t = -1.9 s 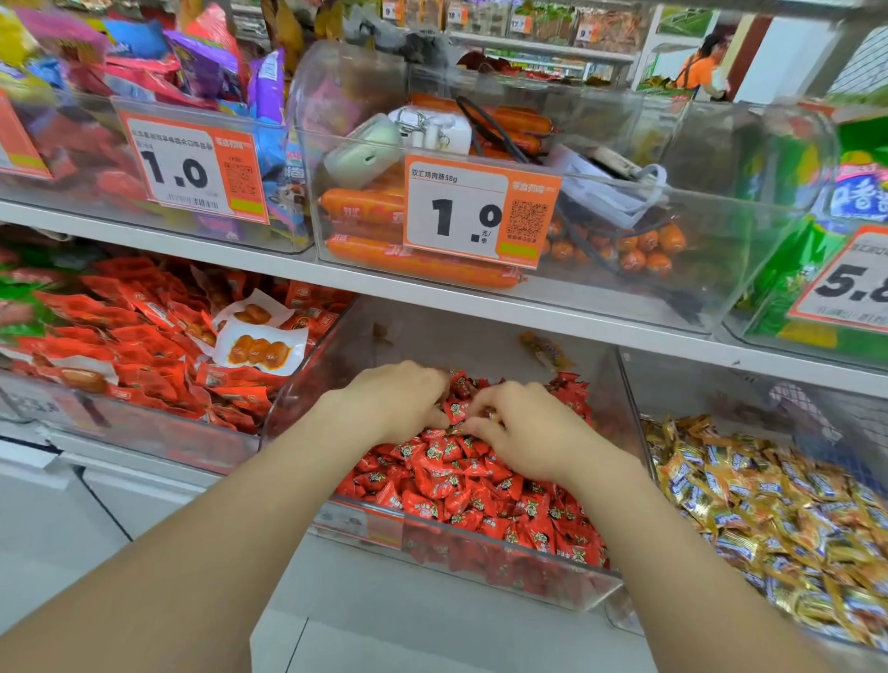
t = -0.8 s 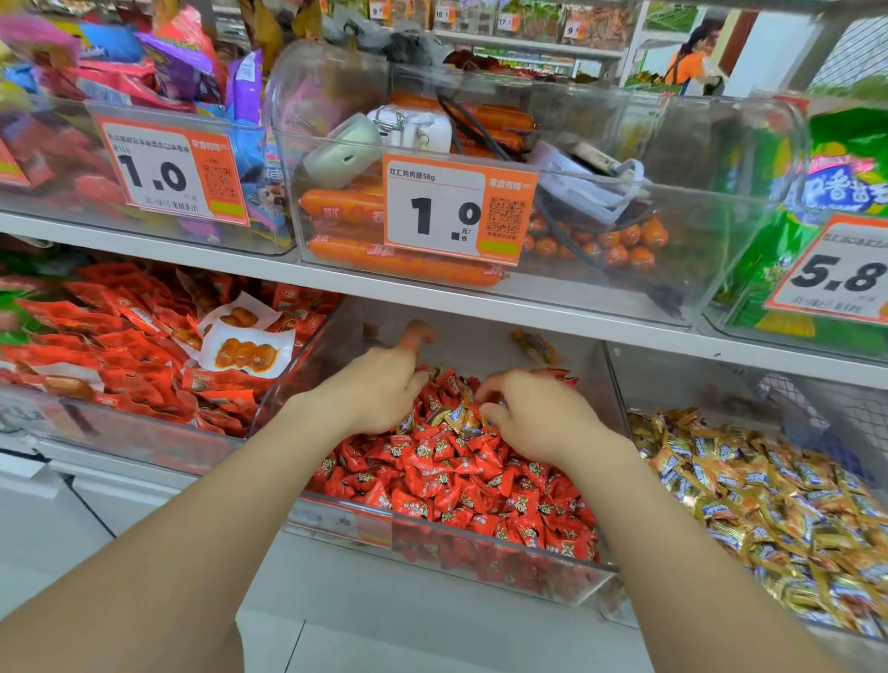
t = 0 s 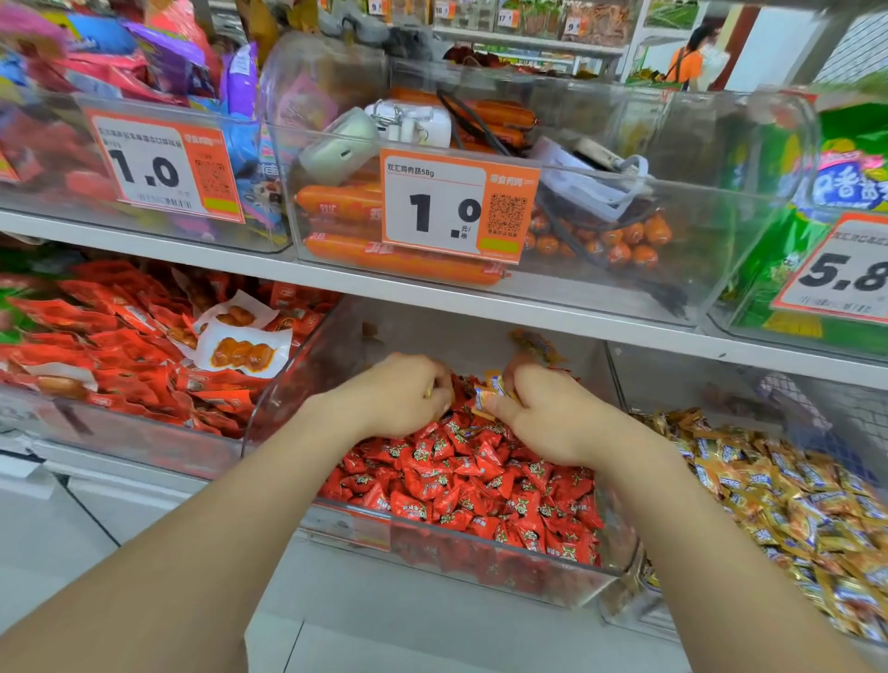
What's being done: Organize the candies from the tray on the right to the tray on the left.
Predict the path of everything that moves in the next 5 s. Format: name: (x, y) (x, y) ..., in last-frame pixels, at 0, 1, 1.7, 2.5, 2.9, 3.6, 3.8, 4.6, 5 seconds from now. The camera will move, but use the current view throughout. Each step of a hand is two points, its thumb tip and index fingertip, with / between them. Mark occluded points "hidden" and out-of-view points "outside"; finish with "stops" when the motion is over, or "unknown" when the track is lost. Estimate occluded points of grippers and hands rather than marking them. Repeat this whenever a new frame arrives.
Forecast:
bunch of gold-wrapped candies: (488, 397) (490, 414) (469, 420) (626, 413) hidden hidden hidden hidden hidden
bunch of gold-wrapped candies: hidden hidden (405, 393) (486, 418) (783, 503) hidden hidden hidden hidden
left hand: (443, 392)/(438, 407) (409, 414)/(417, 422) (421, 400)/(411, 398) (492, 406)/(484, 416) (823, 494)/(812, 498) (624, 436)/(600, 427) (438, 414)/(387, 395) (438, 337)/(419, 363) (447, 312)/(441, 338)
right hand: (487, 394)/(516, 401) (496, 422)/(503, 412) (462, 426)/(468, 417) (628, 403)/(630, 438) (766, 529)/(759, 463) (696, 451)/(661, 422) (559, 445)/(544, 423) (445, 406)/(457, 395) (432, 408)/(456, 391)

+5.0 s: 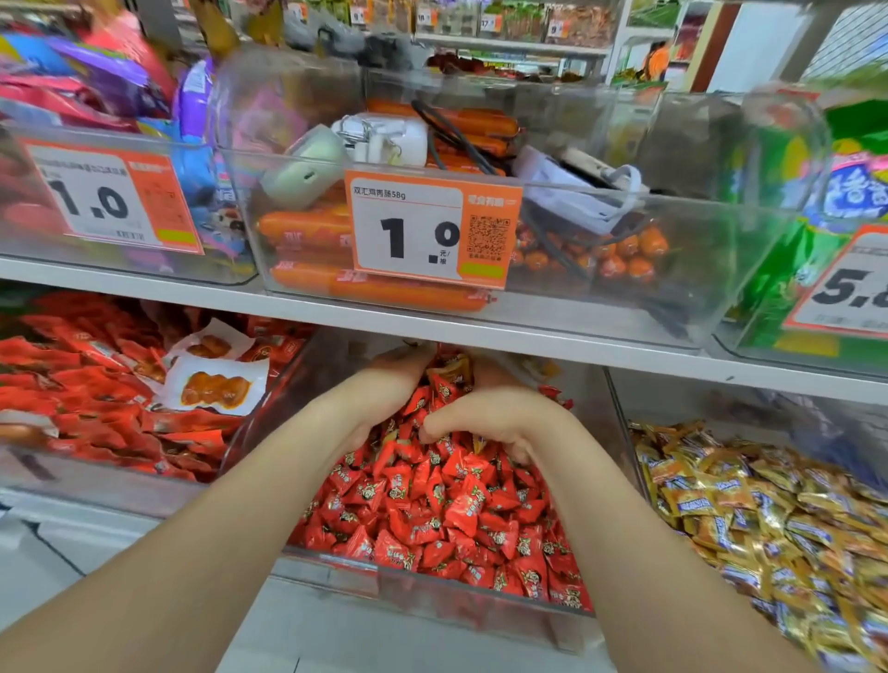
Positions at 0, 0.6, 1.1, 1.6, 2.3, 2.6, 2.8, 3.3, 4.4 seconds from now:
bunch of gold-wrapped candies: hidden hidden hidden (442, 491) (529, 462) hidden hidden hidden (491, 437)
handful of red-wrapped candies: (444, 386) (412, 481) (416, 474) hidden hidden hidden hidden hidden hidden
left hand: (434, 333)/(431, 358) (414, 527)/(390, 468) (395, 565)/(395, 432) (402, 553)/(401, 513) (428, 616)/(478, 567) (444, 567)/(442, 541) (454, 542)/(433, 517) (352, 435)/(385, 433) (364, 468)/(347, 456)
right hand: (421, 439)/(446, 418) (407, 572)/(389, 457) (439, 526)/(397, 438) (471, 490)/(461, 478) (546, 461)/(494, 458) (534, 468)/(496, 472) (520, 479)/(490, 479) (379, 522)/(395, 464) (486, 427)/(450, 418)

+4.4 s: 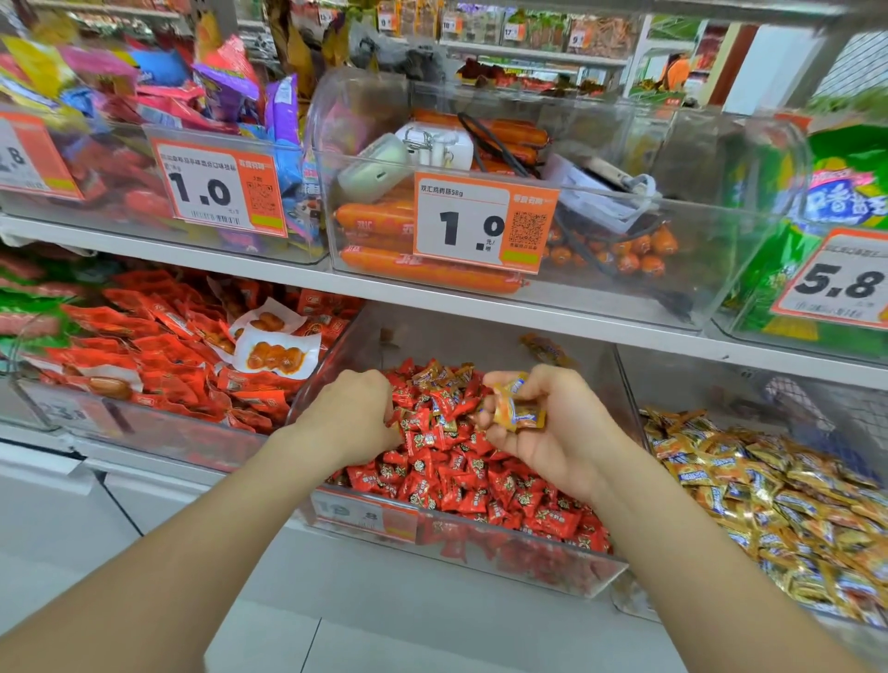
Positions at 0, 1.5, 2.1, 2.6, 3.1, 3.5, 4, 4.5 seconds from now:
bunch of gold-wrapped candies: (516, 407) hidden (482, 420) (485, 417) (489, 414) (491, 413) (490, 415) (472, 436)
bunch of gold-wrapped candies: hidden hidden hidden (435, 427) (434, 409) (434, 394) (434, 376) hidden
left hand: (399, 434)/(385, 423) (425, 431)/(415, 420) (459, 416)/(441, 426) (451, 453)/(445, 420) (433, 364)/(403, 398) (437, 417)/(458, 399) (432, 378)/(416, 395) (443, 376)/(439, 361)
right hand: (513, 397)/(480, 389) (513, 386)/(533, 428) (466, 425)/(481, 426) (509, 377)/(505, 397) (505, 422)/(476, 399) (481, 421)/(475, 412) (493, 419)/(478, 417) (462, 448)/(468, 432)

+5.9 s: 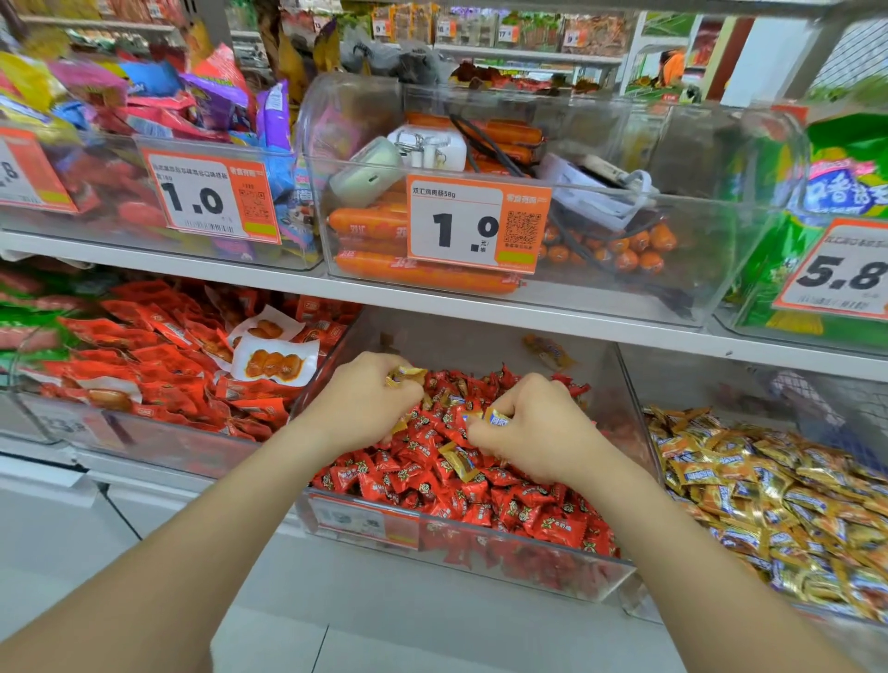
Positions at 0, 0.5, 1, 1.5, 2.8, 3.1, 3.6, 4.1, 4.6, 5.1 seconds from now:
bunch of gold-wrapped candies: (495, 418) (475, 447) (504, 421) hidden hidden hidden hidden hidden hidden hidden
bunch of gold-wrapped candies: (405, 376) (424, 398) (435, 378) (630, 434) hidden hidden hidden hidden hidden hidden
handful of red-wrapped candies: hidden hidden hidden hidden (480, 402) (472, 394) (470, 373) (444, 424) (435, 439) hidden
left hand: (413, 386)/(412, 403) (425, 401)/(436, 387) (436, 369)/(435, 366) (639, 411)/(642, 436) (446, 381)/(394, 388) (456, 345)/(414, 365) (460, 317)/(461, 342) (435, 439)/(444, 420) (424, 438)/(443, 417) (386, 418)/(409, 439)
right hand: (472, 423)/(514, 446) (442, 447)/(479, 465) (505, 402)/(512, 426) (730, 441)/(737, 432) (523, 407)/(544, 393) (503, 354)/(516, 376) (473, 327)/(463, 356) (440, 460)/(444, 407) (450, 487)/(440, 442) (484, 430)/(496, 438)

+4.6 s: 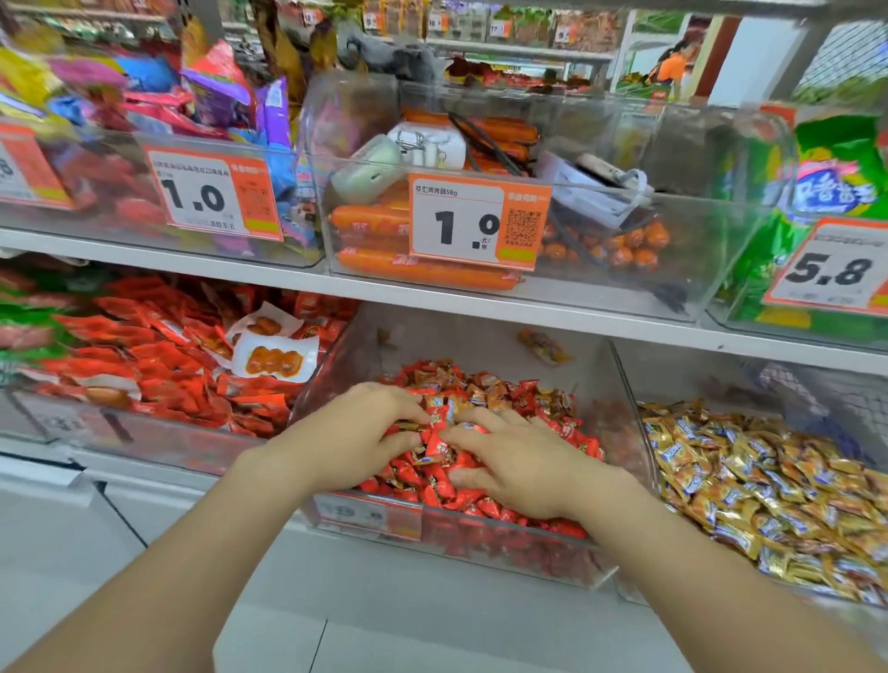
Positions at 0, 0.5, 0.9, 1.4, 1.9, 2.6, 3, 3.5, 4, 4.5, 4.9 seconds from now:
bunch of gold-wrapped candies: hidden (487, 416) (475, 415) (462, 413) hidden hidden (524, 388) (532, 415) (540, 442) hidden hidden
bunch of gold-wrapped candies: hidden hidden hidden hidden hidden (411, 381) hidden hidden hidden (475, 438) (426, 377)
left hand: (425, 432)/(442, 411) (388, 412)/(410, 432) (395, 491)/(393, 465) (396, 418)/(397, 433) (431, 427)/(404, 427) (426, 364)/(395, 392) (438, 413)/(421, 419) (417, 370)/(424, 391) (482, 428)/(474, 421) (482, 453)/(468, 438) (436, 379)/(416, 402)
right hand: (451, 479)/(439, 436) (484, 424)/(496, 431) (471, 396)/(456, 407) (440, 425)/(439, 434) (479, 378)/(464, 398) (515, 386)/(509, 397) (510, 398)/(526, 402) (470, 453)/(499, 456) (504, 466)/(503, 452) (523, 387)/(563, 422) (492, 386)/(478, 391)

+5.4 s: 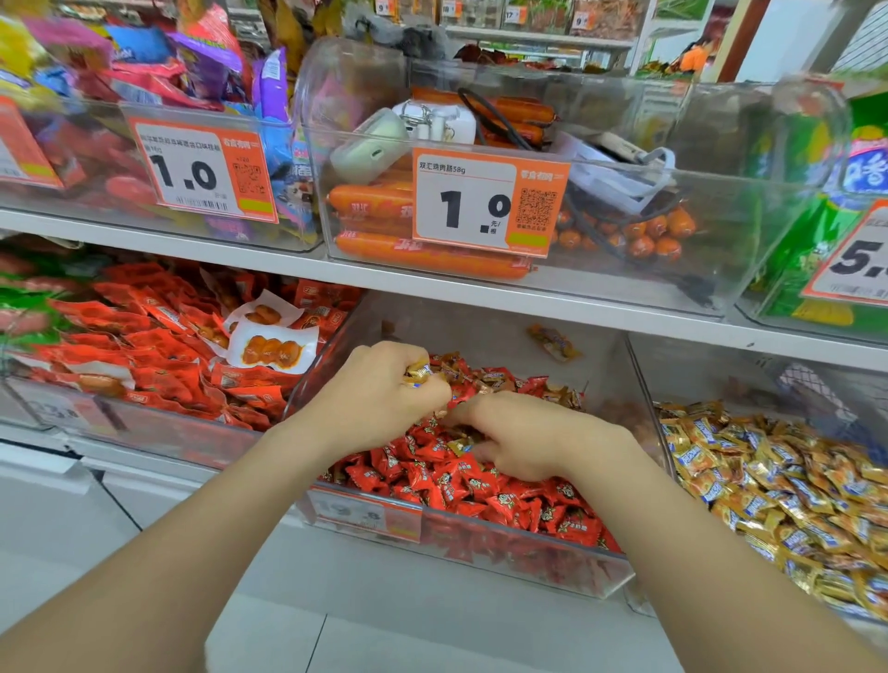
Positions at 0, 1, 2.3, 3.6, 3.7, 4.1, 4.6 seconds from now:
bunch of gold-wrapped candies: hidden (485, 383) (525, 396) hidden hidden hidden hidden
handful of red-wrapped candies: hidden hidden hidden hidden hidden (482, 397) (464, 400)
left hand: (435, 387)/(407, 402) (444, 364)/(459, 373) (454, 369)/(443, 384) (802, 489)/(766, 452) (761, 475)/(727, 476) (435, 395)/(416, 390) (439, 420)/(462, 384)
right hand: (472, 449)/(441, 423) (469, 352)/(466, 370) (487, 386)/(517, 414) (836, 442)/(801, 419) (790, 433)/(750, 414) (527, 413)/(524, 409) (470, 442)/(478, 388)

